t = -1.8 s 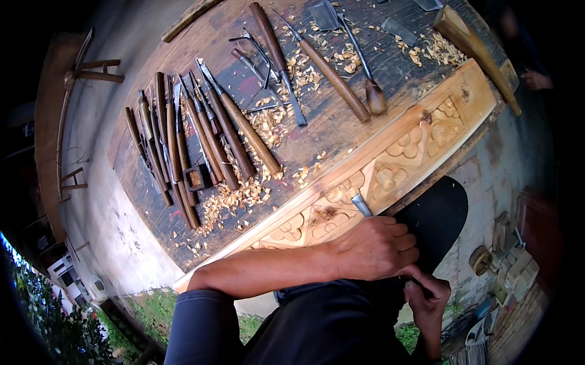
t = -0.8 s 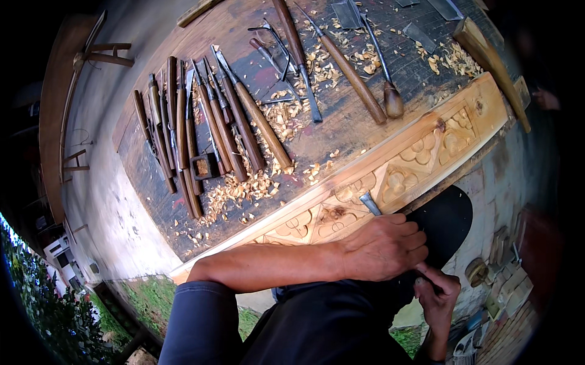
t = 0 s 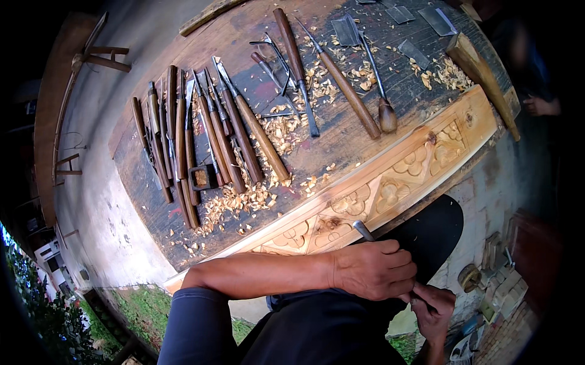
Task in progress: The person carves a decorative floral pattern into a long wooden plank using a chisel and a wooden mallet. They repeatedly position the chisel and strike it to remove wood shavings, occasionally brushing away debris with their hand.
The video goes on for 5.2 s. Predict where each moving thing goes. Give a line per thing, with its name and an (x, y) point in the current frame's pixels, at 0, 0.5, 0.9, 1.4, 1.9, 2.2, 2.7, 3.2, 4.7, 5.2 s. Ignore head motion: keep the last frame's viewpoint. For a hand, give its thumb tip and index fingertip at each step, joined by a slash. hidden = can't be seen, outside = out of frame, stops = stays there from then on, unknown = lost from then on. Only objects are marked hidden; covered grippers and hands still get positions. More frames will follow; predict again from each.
long chisel with dark wooden handle: (394, 266) (394, 263) (390, 264) (391, 255) (395, 249) (406, 240) (392, 265) (384, 266) (398, 246) (401, 265)
left hand: (404, 291)/(397, 278) (399, 296)/(394, 276) (401, 294)/(390, 276) (404, 282)/(394, 268) (411, 276)/(403, 264) (416, 271)/(421, 251) (397, 298)/(394, 277) (393, 296)/(382, 278) (412, 274)/(404, 261) (402, 277)/(419, 263)
right hand: (411, 297)/(412, 282) (403, 297)/(404, 280) (398, 301)/(396, 287) (403, 289)/(399, 280) (415, 282)/(411, 269) (432, 272)/(430, 253) (405, 297)/(404, 283) (389, 305)/(382, 294) (417, 281)/(414, 265) (428, 295)/(426, 274)

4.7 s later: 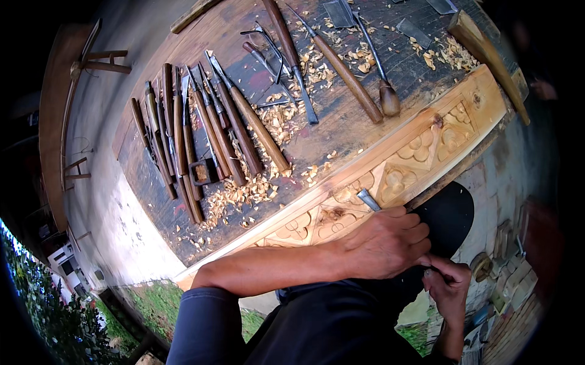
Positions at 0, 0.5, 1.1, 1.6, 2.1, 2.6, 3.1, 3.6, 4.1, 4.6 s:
long chisel with dark wooden handle: (407, 236) (409, 256) (452, 231) (442, 243) (422, 235) (433, 204) (434, 193) (433, 190) stops
long carved wooden plank: (355, 189) (355, 189) (355, 189) (337, 193) (323, 216) (335, 214) stops
left hand: (421, 266)/(412, 253) (410, 270)/(428, 255) (359, 245)/(354, 194) (350, 232)/(320, 181) (374, 274)/(374, 242) (442, 216)/(452, 186) (451, 206)/(440, 193) (451, 199)/(439, 191) (453, 198)/(439, 189) (450, 196)/(437, 186)
right hand: (426, 273)/(423, 256) (437, 288)/(436, 266) (450, 277)/(457, 257) (439, 286)/(443, 269) (444, 265)/(445, 247) (473, 215)/(462, 195) (474, 198)/(460, 180) (547, 130)/(494, 139) unknown

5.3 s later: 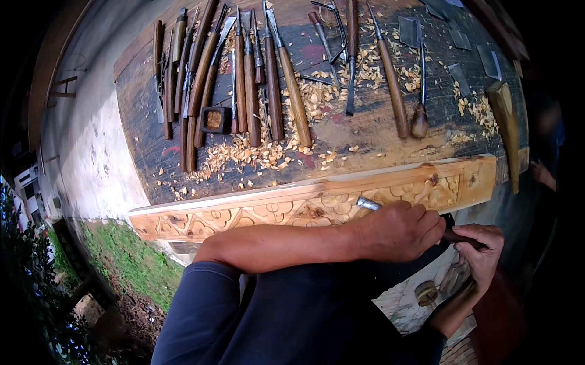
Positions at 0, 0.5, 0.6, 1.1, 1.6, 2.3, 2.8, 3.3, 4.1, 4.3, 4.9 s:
long chisel with dark wooden handle: (424, 225) (424, 216) (424, 215) (429, 213) (426, 206) (421, 236) (416, 233) (413, 229) (414, 233) (410, 243) (403, 259)
left hand: (427, 236)/(434, 221) (433, 231)/(432, 217) (434, 230)/(432, 216) (437, 224)/(434, 211) (436, 218)/(432, 205) (424, 241)/(435, 229) (419, 243)/(427, 226) (423, 243)/(423, 229) (425, 246)/(423, 231) (419, 253)/(426, 242) (403, 275)/(412, 263)
right hand: (453, 245)/(456, 228) (456, 227)/(455, 218) (467, 227)/(459, 215) (542, 216)/(496, 198) (542, 195)/(496, 182) (506, 245)/(475, 224) (443, 255)/(445, 237) (442, 249)/(440, 236) (511, 260)/(471, 239) (503, 248)/(470, 240) (461, 223)/(451, 224)

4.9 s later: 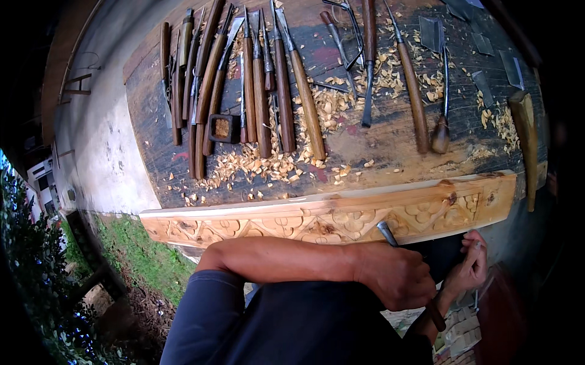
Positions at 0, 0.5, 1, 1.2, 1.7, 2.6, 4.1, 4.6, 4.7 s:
long chisel with dark wooden handle: (413, 276) (414, 280) (415, 285) (403, 291) (355, 280) (261, 183) (487, 212) (402, 259) (400, 258)
left hand: (412, 293)/(422, 282) (412, 293)/(413, 286) (412, 296)/(420, 291) (401, 303)/(412, 298) (350, 299)/(355, 299) (307, 253)/(305, 245) (336, 281)/(346, 270) (403, 286)/(430, 280) (401, 282)/(427, 274)
right hand: (476, 241)/(466, 240) (475, 236)/(467, 235) (466, 246)/(457, 247) (467, 255)/(453, 254) (374, 300)/(378, 286) (302, 205)/(288, 190) (476, 264)/(468, 255) (430, 280)/(426, 262) (428, 281)/(424, 263)

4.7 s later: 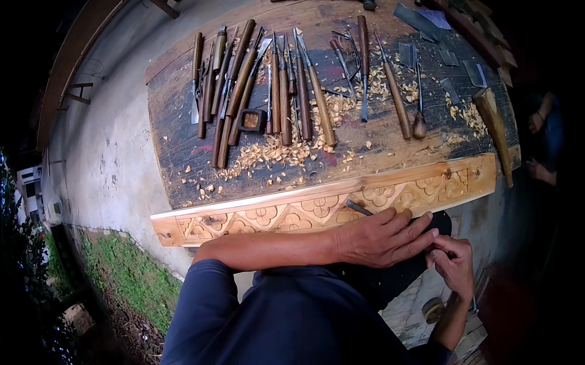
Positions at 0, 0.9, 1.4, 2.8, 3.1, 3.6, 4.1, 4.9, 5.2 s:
long chisel with dark wooden handle: (402, 231) (406, 218) (405, 208) (403, 198) (402, 200) (406, 225) (403, 218) (399, 220) (398, 221)
left hand: (408, 248)/(429, 232) (410, 229)/(416, 209) (410, 218)/(413, 200) (413, 203)/(412, 190) (413, 209)/(413, 194) (412, 231)/(416, 214) (417, 228)/(415, 212) (416, 233)/(408, 221) (415, 229)/(406, 219)
right hand: (430, 252)/(424, 235) (437, 232)/(431, 215) (440, 214)/(432, 201) (520, 143)/(475, 153) (486, 175)/(450, 178) (438, 238)/(435, 218) (440, 228)/(433, 213) (514, 221)/(461, 216) (511, 215)/(456, 209)

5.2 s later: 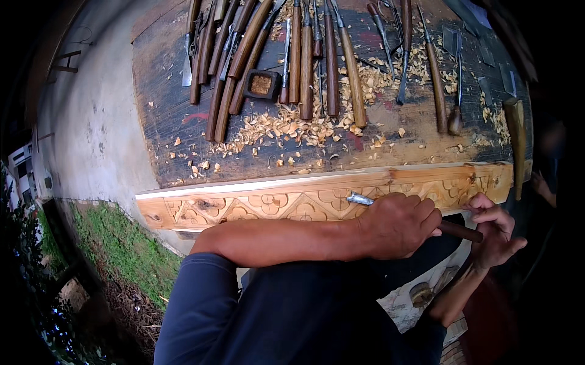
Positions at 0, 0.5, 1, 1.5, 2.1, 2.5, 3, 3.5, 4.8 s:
long chisel with dark wooden handle: (418, 218) (417, 236) (422, 222) (428, 215) (471, 229) (286, 226) (252, 204) (248, 206) (245, 207)
left hand: (434, 231)/(427, 219) (427, 246)/(436, 232) (432, 236)/(437, 218) (435, 231)/(443, 209) (432, 281)/(459, 253) (153, 213)/(202, 193) (149, 221)/(209, 186) (139, 216)/(213, 182) (92, 201)/(174, 180)
right hand: (524, 242)/(474, 217) (521, 236)/(484, 227) (454, 243)/(456, 226) (464, 238)/(468, 213) (506, 259)/(508, 229) (267, 228)/(264, 213) (225, 211)/(214, 201) (222, 213)/(216, 204) (216, 217)/(227, 208)

